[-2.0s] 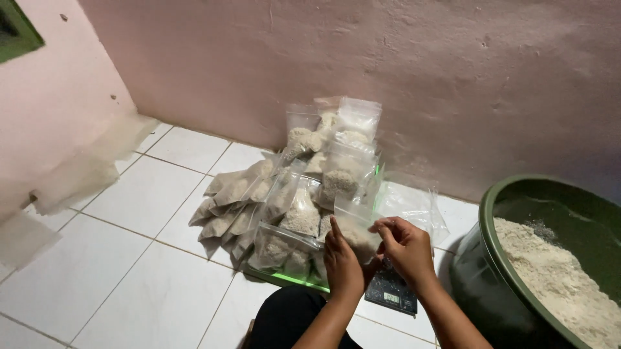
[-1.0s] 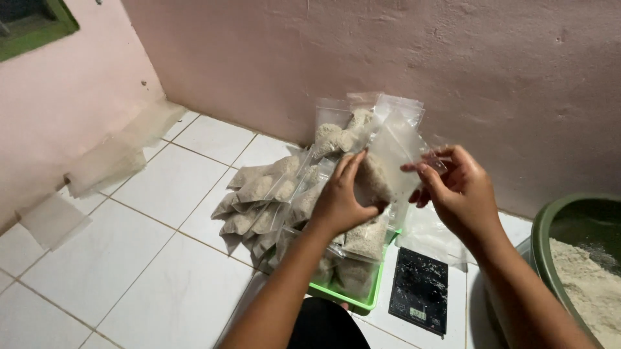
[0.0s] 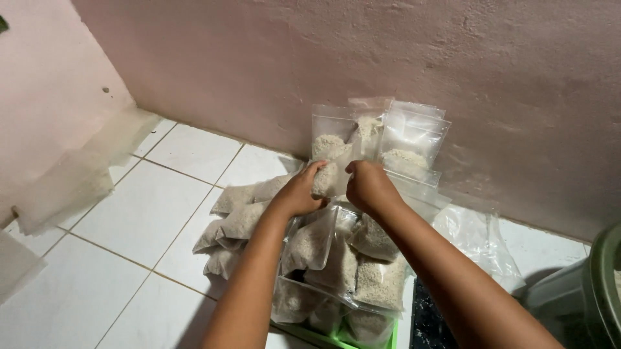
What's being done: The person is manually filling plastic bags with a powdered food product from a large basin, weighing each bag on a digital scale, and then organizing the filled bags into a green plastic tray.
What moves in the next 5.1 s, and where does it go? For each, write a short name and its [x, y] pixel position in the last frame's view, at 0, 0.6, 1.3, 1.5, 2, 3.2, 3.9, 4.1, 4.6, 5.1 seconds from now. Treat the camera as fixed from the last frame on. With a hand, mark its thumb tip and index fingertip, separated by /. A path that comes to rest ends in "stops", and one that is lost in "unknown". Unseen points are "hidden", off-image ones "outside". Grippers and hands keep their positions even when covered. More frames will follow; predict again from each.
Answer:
clear plastic zip bag: hidden hidden hidden hidden hidden hidden hidden hidden [472, 251] [501, 325]
left hand: [324, 204]/[324, 165] [322, 204]/[312, 170] [306, 212]/[319, 173] [308, 208]/[315, 181] [310, 207]/[320, 176] [429, 258]/[424, 251] [448, 314]/[444, 297] [447, 312]/[443, 298] [454, 309]/[454, 291] outside/[491, 337]
right hand: [350, 182]/[348, 171] [362, 237]/[359, 225] [374, 267]/[373, 251] [374, 264]/[372, 250] [374, 264]/[372, 248] [440, 326]/[436, 310] [466, 315]/[470, 297] [465, 285]/[477, 281] [472, 286]/[470, 285] [492, 348]/[490, 334]

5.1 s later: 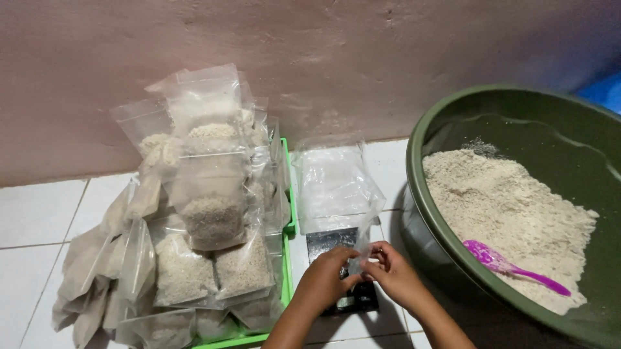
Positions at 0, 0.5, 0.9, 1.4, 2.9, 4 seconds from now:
clear plastic zip bag: [363, 242] [345, 243] [341, 243] [339, 245] [351, 249] [363, 262]
left hand: [359, 281]/[356, 258] [350, 272]/[348, 250] [349, 263]/[347, 245] [346, 261]/[346, 245] [353, 271]/[352, 251] [363, 295]/[366, 233]
right hand: [364, 266]/[362, 253] [352, 260]/[350, 242] [348, 256]/[351, 240] [350, 261]/[351, 244] [371, 261]/[358, 242] [373, 256]/[363, 241]

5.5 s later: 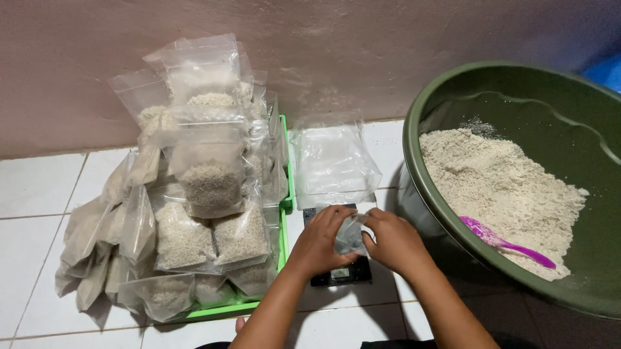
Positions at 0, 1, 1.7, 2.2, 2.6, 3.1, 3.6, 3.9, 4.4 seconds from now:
clear plastic zip bag: [351, 236] [344, 216] [413, 202] [481, 148] [467, 140] [473, 144] [485, 154] [494, 161] [495, 163]
pink plastic spoon: [498, 240] [498, 240] [481, 235] [474, 233] [459, 230] [438, 212] [497, 184] [571, 157] [512, 163]
left hand: [356, 256]/[357, 210] [348, 240]/[337, 195] [436, 226]/[388, 156] [497, 163]/[469, 118] [489, 154]/[451, 111] [491, 161]/[461, 114] [495, 178]/[479, 123] [498, 193]/[489, 133] [495, 195]/[484, 137]
right hand: [366, 238]/[362, 231] [374, 199]/[369, 194] [515, 263]/[488, 241] [508, 248]/[505, 236] [490, 249]/[490, 244] [456, 225]/[449, 220] [524, 189]/[518, 192] outside/[613, 164] [553, 153]/[563, 162]

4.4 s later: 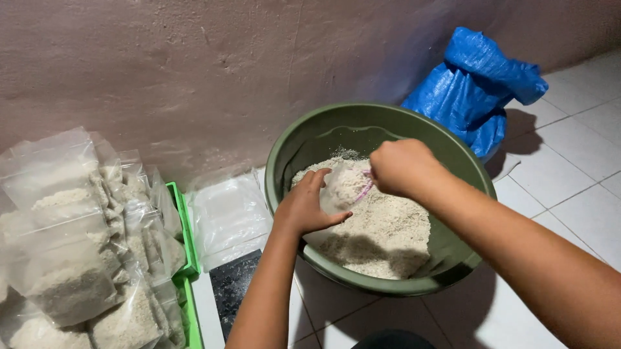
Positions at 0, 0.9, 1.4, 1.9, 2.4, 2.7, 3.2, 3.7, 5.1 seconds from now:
clear plastic zip bag: [342, 192] [334, 190] [334, 190] [333, 190] [336, 195] [332, 195] [328, 187] [317, 179] [329, 197]
pink plastic spoon: [361, 187] [392, 227] [373, 251] [381, 201] [373, 177] [339, 182] [389, 156] [332, 227] [336, 181]
left hand: [347, 219]/[330, 172] [343, 206]/[324, 165] [343, 205]/[322, 163] [342, 208]/[323, 166] [346, 216]/[328, 173] [343, 212]/[324, 173] [336, 203]/[312, 167] [329, 192]/[301, 161] [337, 214]/[320, 178]
right hand: [380, 175]/[389, 180] [414, 217]/[415, 216] [376, 243]/[382, 244] [404, 197]/[402, 207] [397, 170]/[403, 179] [361, 173]/[365, 183] [416, 154]/[426, 165] [339, 216]/[342, 218] [359, 174]/[364, 187]

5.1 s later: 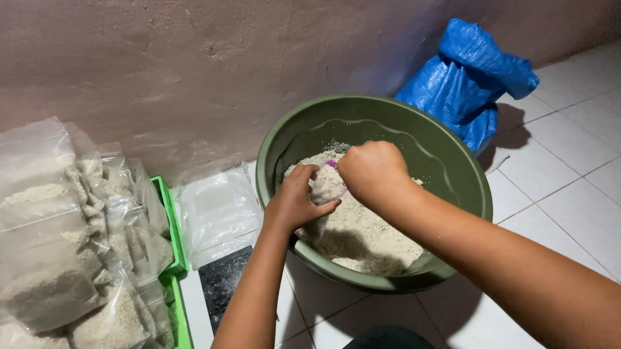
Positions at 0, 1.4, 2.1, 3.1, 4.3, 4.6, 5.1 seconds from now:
pink plastic spoon: [334, 173] [352, 204] [358, 160] [368, 221] [376, 221] stops
left hand: [334, 206]/[318, 169] [326, 191]/[310, 166] [331, 204]/[314, 179] [329, 200]/[312, 175] [329, 210]/[323, 184] stops
right hand: [358, 165]/[363, 178] [375, 202]/[373, 209] [379, 157]/[389, 167] [384, 223]/[382, 217] [359, 190]/[360, 179] [364, 183]/[361, 183] [360, 179]/[364, 182]

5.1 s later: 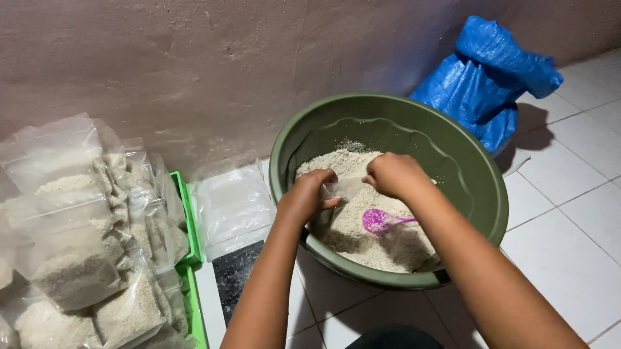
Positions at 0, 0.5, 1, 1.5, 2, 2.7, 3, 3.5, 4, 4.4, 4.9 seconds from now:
clear plastic zip bag: [345, 192] [341, 192] [344, 190] [348, 197] [339, 206] [345, 172] [285, 165] [224, 269] [229, 260] [220, 263] [229, 266]
left hand: [337, 208]/[333, 185] [336, 202]/[335, 183] [337, 199]/[336, 183] [326, 202]/[341, 180] [321, 188]/[326, 189] [323, 163]/[327, 165] [255, 147]/[253, 144] [206, 264]/[207, 260] [223, 268]/[194, 236] [243, 270]/[198, 243] [243, 274]/[217, 241]
right hand: [370, 179]/[374, 182] [356, 200]/[357, 185] [360, 191]/[358, 178] [367, 180]/[365, 184] [367, 196]/[359, 195] [372, 160]/[372, 160] [316, 134]/[319, 135] [248, 250]/[249, 249] [251, 252]/[250, 249] [232, 268]/[228, 262] [387, 214]/[385, 205]

